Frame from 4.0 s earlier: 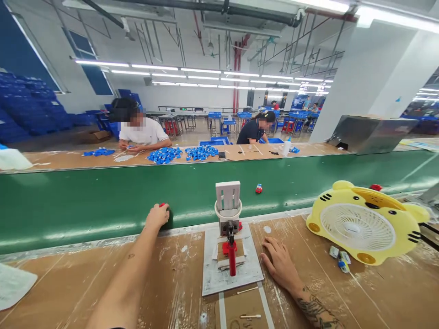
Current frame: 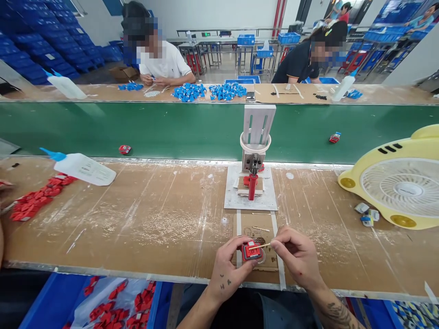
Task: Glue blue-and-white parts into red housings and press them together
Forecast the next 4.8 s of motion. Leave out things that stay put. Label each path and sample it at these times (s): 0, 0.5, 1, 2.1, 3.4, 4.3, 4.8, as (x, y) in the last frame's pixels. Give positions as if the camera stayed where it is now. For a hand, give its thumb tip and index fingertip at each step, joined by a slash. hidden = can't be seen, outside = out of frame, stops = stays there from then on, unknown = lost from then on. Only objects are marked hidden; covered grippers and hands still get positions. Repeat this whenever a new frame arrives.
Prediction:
red plastic housing: (252, 251) (249, 250) (233, 242) (257, 251) (256, 234) (252, 226) (251, 226)
blue-and-white plastic part: (367, 220) (367, 220) (367, 220) (317, 225) (272, 234) (260, 216) hidden
left hand: (254, 258)/(254, 243) (252, 255)/(251, 242) (237, 246)/(232, 233) (257, 260)/(258, 237) (251, 241)/(258, 241) unknown
right hand: (271, 238)/(272, 252) (278, 245)/(276, 256) (270, 235)/(277, 243) (323, 229)/(309, 215) (270, 234)/(266, 231) (257, 241)/(257, 219) (252, 222)/(251, 225)

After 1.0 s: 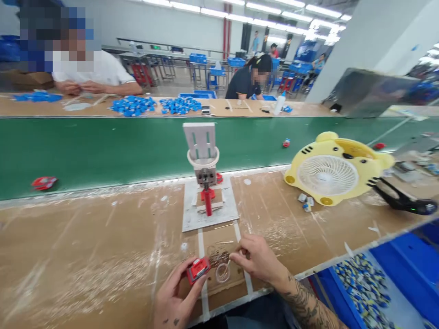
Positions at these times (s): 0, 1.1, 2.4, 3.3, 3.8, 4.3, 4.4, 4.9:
red press lever handle: (209, 204) (209, 204) (209, 204) (209, 204) (209, 204) (209, 204) (209, 204) (197, 194)
red plastic housing: (198, 270) (222, 272) (218, 253) (214, 246) (213, 246) (182, 206) (184, 207) (192, 200)
thin wooden glue stick: (229, 263) hidden hidden hidden (225, 273) stops
blue-and-white plastic part: (307, 207) (269, 227) (229, 250) (218, 233) hidden hidden hidden hidden
left hand: (201, 274)/(195, 261) (218, 285)/(220, 257) (210, 265)/(216, 262) unknown
right hand: (234, 249)/(242, 255) (273, 230)/(264, 218) (224, 252)/(225, 248) (217, 262)/(216, 238) (209, 243)/(212, 246) (205, 205)/(215, 203) (203, 208)/(212, 203) (189, 174)/(206, 207)

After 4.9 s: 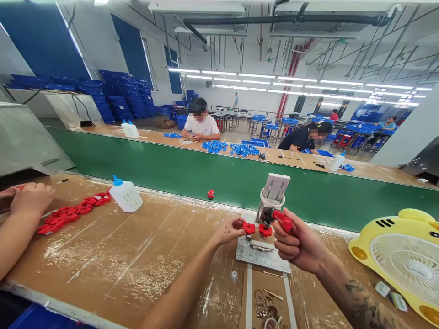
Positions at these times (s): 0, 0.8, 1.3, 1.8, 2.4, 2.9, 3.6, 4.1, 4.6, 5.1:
red press lever handle: (283, 222) (275, 245) (272, 245) (268, 238) stops
red plastic housing: (265, 230) (265, 230) (265, 230) (265, 230) (265, 230) (302, 212) (315, 209) stops
red plastic housing: (249, 228) (264, 231) stops
red plastic housing: (211, 194) (211, 194) (211, 194) (211, 194) (244, 195) (237, 238) (270, 289) (264, 288) (262, 288) (277, 290)
thin wooden glue stick: (277, 323) (277, 323) (277, 323) (277, 323) (277, 323) (277, 323) (279, 321) (283, 319) (286, 318) (284, 307)
blue-and-white plastic part: hidden (300, 243) (300, 243) (300, 243) (300, 243) (305, 208) (316, 207) stops
left hand: (247, 234)/(246, 226) (264, 237)/(265, 230) (263, 237)/(266, 230) (262, 237)/(266, 232) (242, 189)/(241, 187) (222, 233)/(220, 231) (258, 313)/(256, 295) (251, 313)/(253, 293) (251, 313)/(252, 293) (271, 324)/(269, 304)
right hand: (280, 206)/(285, 235) (273, 247)/(273, 258) (261, 244)/(274, 259) (259, 241)/(263, 248) (296, 251)/(291, 248) (286, 223)/(287, 218) (280, 321)/(275, 318) (285, 315)/outside (290, 313)/(289, 328) (292, 302)/(286, 314)

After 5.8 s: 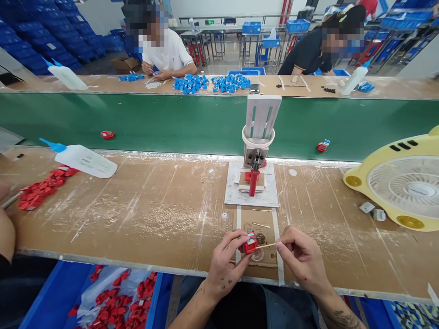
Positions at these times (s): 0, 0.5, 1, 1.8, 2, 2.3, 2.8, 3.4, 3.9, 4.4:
red plastic housing: (249, 243) (243, 238) (239, 236) (249, 247) (249, 245) (246, 243) (233, 237) (246, 239) (260, 241) (254, 237)
blue-and-white plastic part: (366, 207) (366, 207) (366, 207) (366, 207) (366, 207) (366, 207) (366, 207) (359, 203) (312, 226) (274, 240)
left hand: (249, 249)/(252, 238) (242, 244)/(245, 232) (238, 242)/(241, 230) (249, 254)/(251, 239) (248, 253)/(250, 238) (248, 249)/(249, 237) (233, 241)/(234, 231) unknown
right hand: (277, 239)/(278, 253) (275, 244)/(278, 259) (270, 246)/(273, 260) (272, 240)/(271, 252) (275, 241)/(272, 252) (276, 247)/(272, 256) (273, 238)/(278, 252) (349, 200)/(348, 199) (306, 231)/(299, 219) (274, 244)/(265, 231)

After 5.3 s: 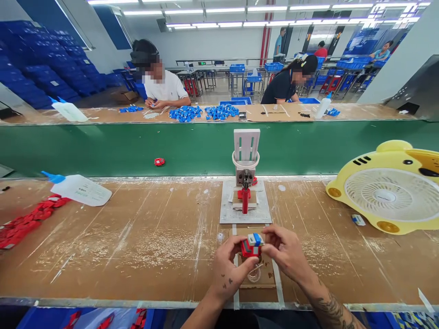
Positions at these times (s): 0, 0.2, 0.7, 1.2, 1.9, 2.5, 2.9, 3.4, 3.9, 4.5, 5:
red press lever handle: (245, 201) (245, 201) (245, 201) (251, 182) (250, 212) (247, 202) stops
red plastic housing: (241, 195) (241, 195) (241, 195) (241, 195) (241, 195) (241, 195) (270, 204) (285, 164) stops
red plastic housing: (250, 249) (256, 249) (242, 233) (235, 195) (244, 194) stops
red plastic housing: (160, 162) (160, 162) (160, 162) (160, 162) (160, 162) (160, 162) (160, 162) (196, 153) (213, 235) (231, 260) (232, 256)
thin wooden glue stick: (257, 269) (257, 269) (257, 269) (257, 269) (257, 269) (257, 269) (257, 268) (258, 268) (258, 268) (261, 267) (266, 265)
left hand: (256, 253)/(250, 240) (257, 255)/(252, 238) (240, 237)/(241, 227) (235, 202)/(234, 196) (243, 199)/(245, 193) (241, 200)/(244, 194) (223, 191)/(224, 188) (202, 150)/(199, 148) (210, 242)/(207, 231) (238, 267)/(236, 251) (237, 266)/(236, 248)
right hand: (255, 247)/(257, 239) (257, 256)/(251, 231) (245, 225)/(247, 223) (247, 174)/(257, 203) (245, 215)/(255, 224) (240, 206)/(244, 212) (262, 210)/(266, 218) (274, 205)/(270, 200) (261, 267)/(257, 258) (265, 263)/(264, 270) (270, 259)/(274, 271)

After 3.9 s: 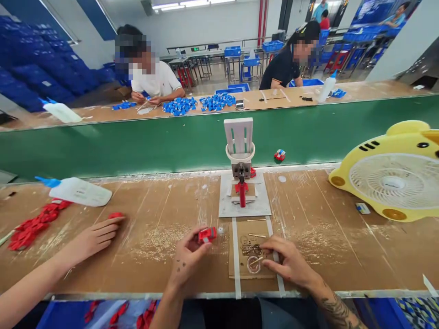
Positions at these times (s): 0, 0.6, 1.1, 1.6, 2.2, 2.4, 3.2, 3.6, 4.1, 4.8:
red plastic housing: (207, 235) (228, 258) (229, 255) (238, 260) (235, 256) (235, 255) (233, 251) (234, 252) (236, 257) (231, 255)
thin wooden glue stick: (258, 260) (261, 260) (265, 259) (253, 257) (256, 257) (255, 256) (260, 263) (263, 259) (251, 254) (259, 257)
left hand: (209, 238)/(206, 226) (237, 260)/(236, 245) (237, 260)/(235, 243) (249, 266)/(245, 252) (244, 260)/(244, 248) (242, 259)/(243, 247) (237, 257)/(239, 244) (238, 258)/(238, 246) (246, 263)/(244, 250) (242, 258)/(239, 247)
right hand: (261, 260)/(257, 251) (265, 257)/(264, 262) (269, 253)/(273, 264) (260, 249)/(261, 260) (263, 246)/(271, 264) (262, 246)/(270, 265) (258, 256)/(267, 271) (267, 250)/(278, 267) (259, 243)/(267, 261) (264, 251)/(271, 269)

